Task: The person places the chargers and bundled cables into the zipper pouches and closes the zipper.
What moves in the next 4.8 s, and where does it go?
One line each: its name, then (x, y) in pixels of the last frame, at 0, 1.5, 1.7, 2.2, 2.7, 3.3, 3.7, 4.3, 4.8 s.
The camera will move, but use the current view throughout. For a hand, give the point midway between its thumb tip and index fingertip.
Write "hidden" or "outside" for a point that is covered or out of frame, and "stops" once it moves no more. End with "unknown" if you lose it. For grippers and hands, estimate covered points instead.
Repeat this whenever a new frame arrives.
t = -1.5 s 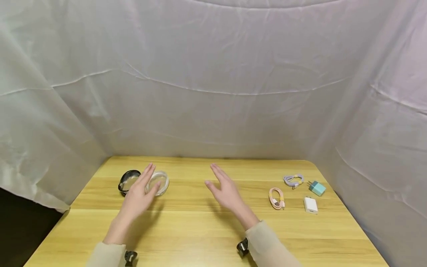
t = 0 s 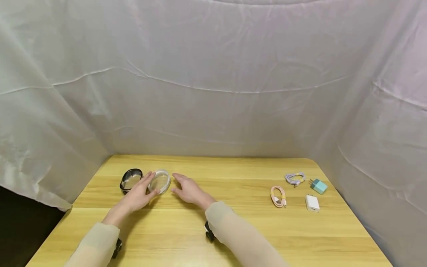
clear round zipper pouch with white trim: (159, 182) (180, 188) (188, 190) (211, 198) (220, 203) stops
left hand: (159, 181) (180, 189) (188, 192) (209, 200) (218, 206) (219, 208) stops
right hand: (174, 181) (191, 187) (198, 188) (220, 197) (230, 202) (230, 201) (243, 189) (269, 192) (273, 195)

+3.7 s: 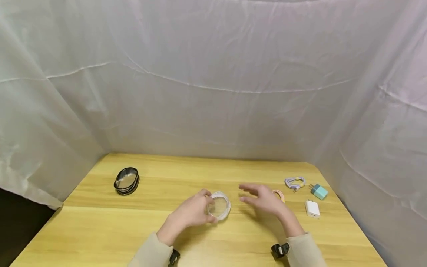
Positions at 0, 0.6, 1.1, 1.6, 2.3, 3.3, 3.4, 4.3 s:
coiled pink cable: (279, 197) (279, 197) (276, 202) (276, 201) (276, 201) (276, 201) (276, 201) (270, 201)
left hand: (217, 214) (216, 216) (216, 215) (215, 209) (224, 208) (225, 202) (224, 200) (223, 196)
right hand: (241, 192) (268, 196) (272, 199) (273, 201) (273, 201) (273, 201) (273, 201) (269, 199)

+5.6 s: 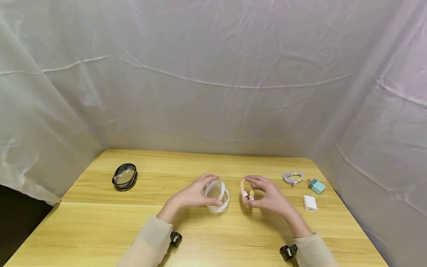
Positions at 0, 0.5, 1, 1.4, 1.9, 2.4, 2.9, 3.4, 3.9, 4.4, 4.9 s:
coiled pink cable: (247, 191) (237, 193) (230, 196) (226, 199) (222, 200) stops
right hand: (246, 190) (236, 192) (229, 195) (224, 199) (219, 200) (218, 202) (218, 199) (223, 200) (223, 203) (224, 205) (222, 201)

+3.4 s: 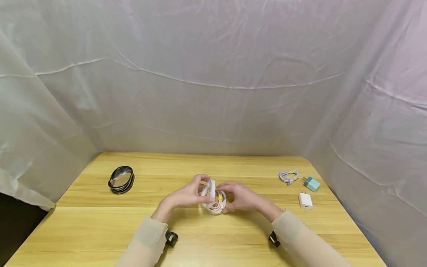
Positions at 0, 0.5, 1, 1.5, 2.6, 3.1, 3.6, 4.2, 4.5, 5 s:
right hand: (221, 200) (221, 203) (221, 205) (219, 201) (223, 209) (223, 208) (229, 192) (264, 182) (286, 183) (305, 194)

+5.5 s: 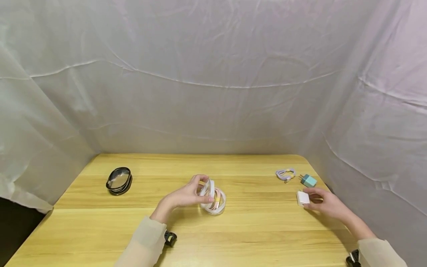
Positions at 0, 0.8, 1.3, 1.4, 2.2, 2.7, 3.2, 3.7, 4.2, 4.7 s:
white charger: (303, 198) (301, 198) (294, 191) (292, 189) (268, 178) (250, 182) (234, 192) (221, 195) (216, 197) (216, 197)
right hand: (304, 199) (302, 198) (296, 190) (294, 189) (271, 179) (253, 183) (236, 192) (223, 197) (217, 198) (217, 199)

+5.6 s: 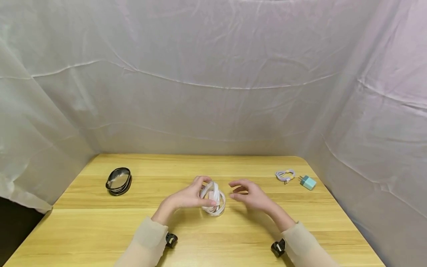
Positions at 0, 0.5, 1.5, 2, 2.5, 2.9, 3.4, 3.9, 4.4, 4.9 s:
left hand: (215, 191) (222, 198) (217, 204) (213, 203) (207, 205) (204, 205) stops
right hand: (231, 190) (227, 197) (221, 197) (219, 196) (221, 203) (221, 206) (223, 199) (219, 196) stops

